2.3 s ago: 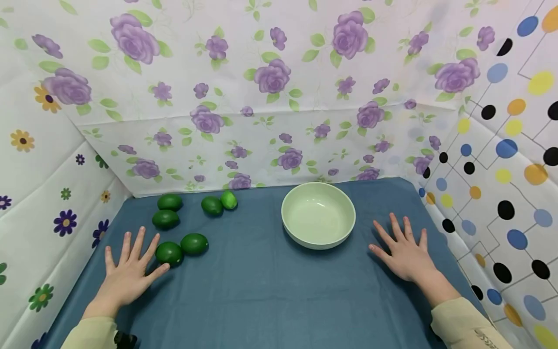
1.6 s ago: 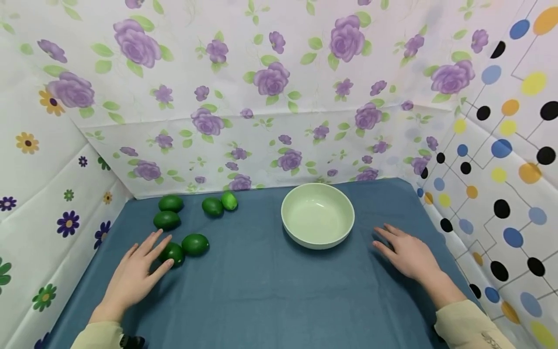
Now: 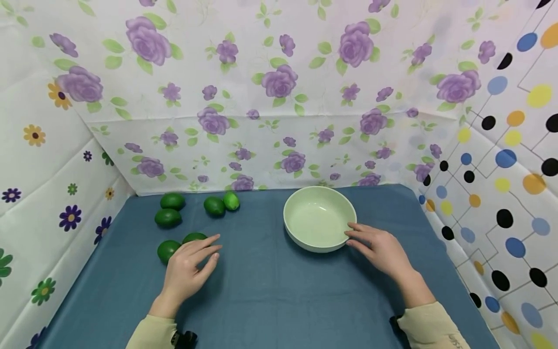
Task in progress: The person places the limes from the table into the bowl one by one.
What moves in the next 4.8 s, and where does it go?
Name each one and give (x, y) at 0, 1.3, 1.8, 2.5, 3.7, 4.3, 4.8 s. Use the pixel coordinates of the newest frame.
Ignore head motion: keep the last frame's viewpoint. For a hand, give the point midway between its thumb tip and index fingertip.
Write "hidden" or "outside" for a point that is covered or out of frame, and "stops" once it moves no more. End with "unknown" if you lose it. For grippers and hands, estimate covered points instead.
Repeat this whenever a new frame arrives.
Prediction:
left hand: (219, 249) (217, 237) (207, 234) (206, 238) stops

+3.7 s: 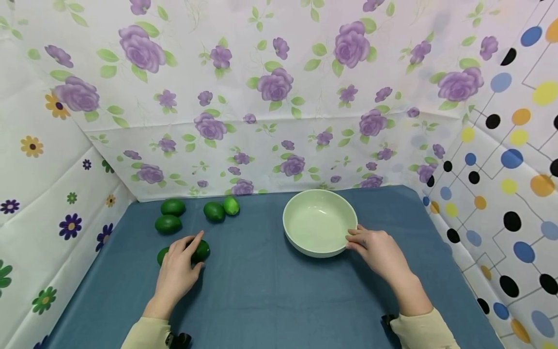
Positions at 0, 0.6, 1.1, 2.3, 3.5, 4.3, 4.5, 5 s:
dark green lime: (197, 251) (198, 250) (199, 251) (211, 243) (258, 237) (282, 239) (286, 236) (305, 232)
left hand: (201, 246) (201, 245) (201, 245) (216, 241) (262, 233) (285, 234) (289, 231) (307, 229)

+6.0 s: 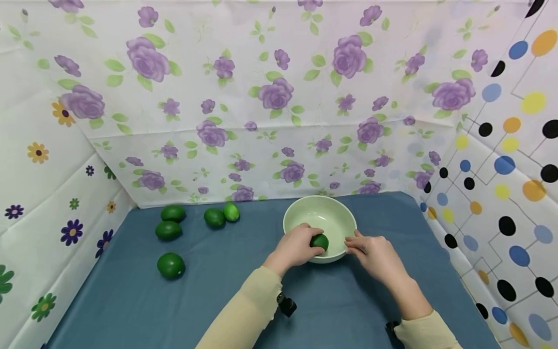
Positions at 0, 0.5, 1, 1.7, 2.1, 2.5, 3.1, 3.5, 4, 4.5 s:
left hand: (320, 239) (323, 231) (320, 232) (325, 237) (326, 239) (325, 238) (322, 232) (298, 224) (225, 237) (179, 257)

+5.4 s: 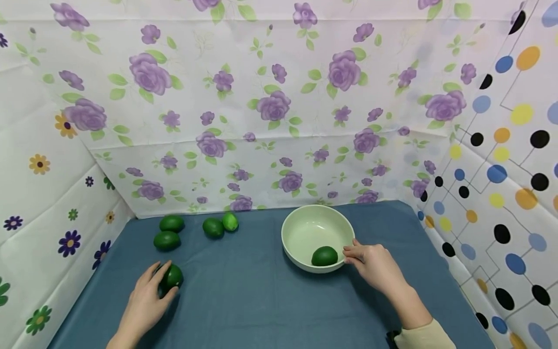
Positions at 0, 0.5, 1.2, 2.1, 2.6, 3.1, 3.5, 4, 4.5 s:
dark green lime: (169, 277) (169, 278) (170, 278) (171, 277) (169, 280) (169, 281) (172, 278) (198, 265) (239, 254)
left hand: (175, 272) (178, 271) (180, 270) (179, 271) (178, 272) (176, 275) (180, 270) (205, 258) (244, 247)

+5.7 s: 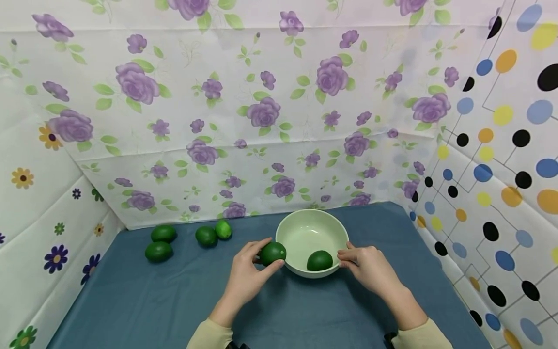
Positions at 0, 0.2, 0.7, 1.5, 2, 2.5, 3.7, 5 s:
dark green lime: (272, 254) (277, 254) (281, 252) (292, 249) (293, 249) (294, 249) (298, 249) (303, 244)
left hand: (276, 247) (279, 246) (284, 245) (295, 242) (296, 243) (297, 243) (301, 242) (305, 238)

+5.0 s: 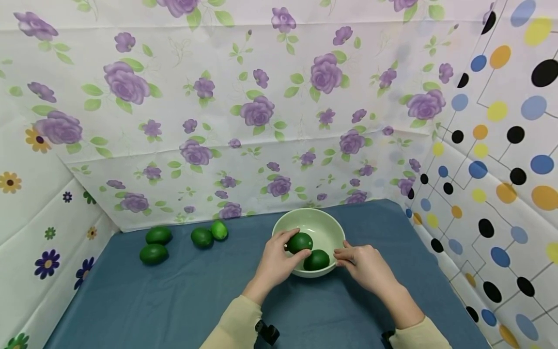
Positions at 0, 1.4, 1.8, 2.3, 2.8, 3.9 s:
dark green lime: (299, 243) (308, 236) (313, 236) (318, 238) (321, 240) (325, 244)
left hand: (302, 237) (310, 229) (315, 230) (320, 232) (323, 234) (319, 232)

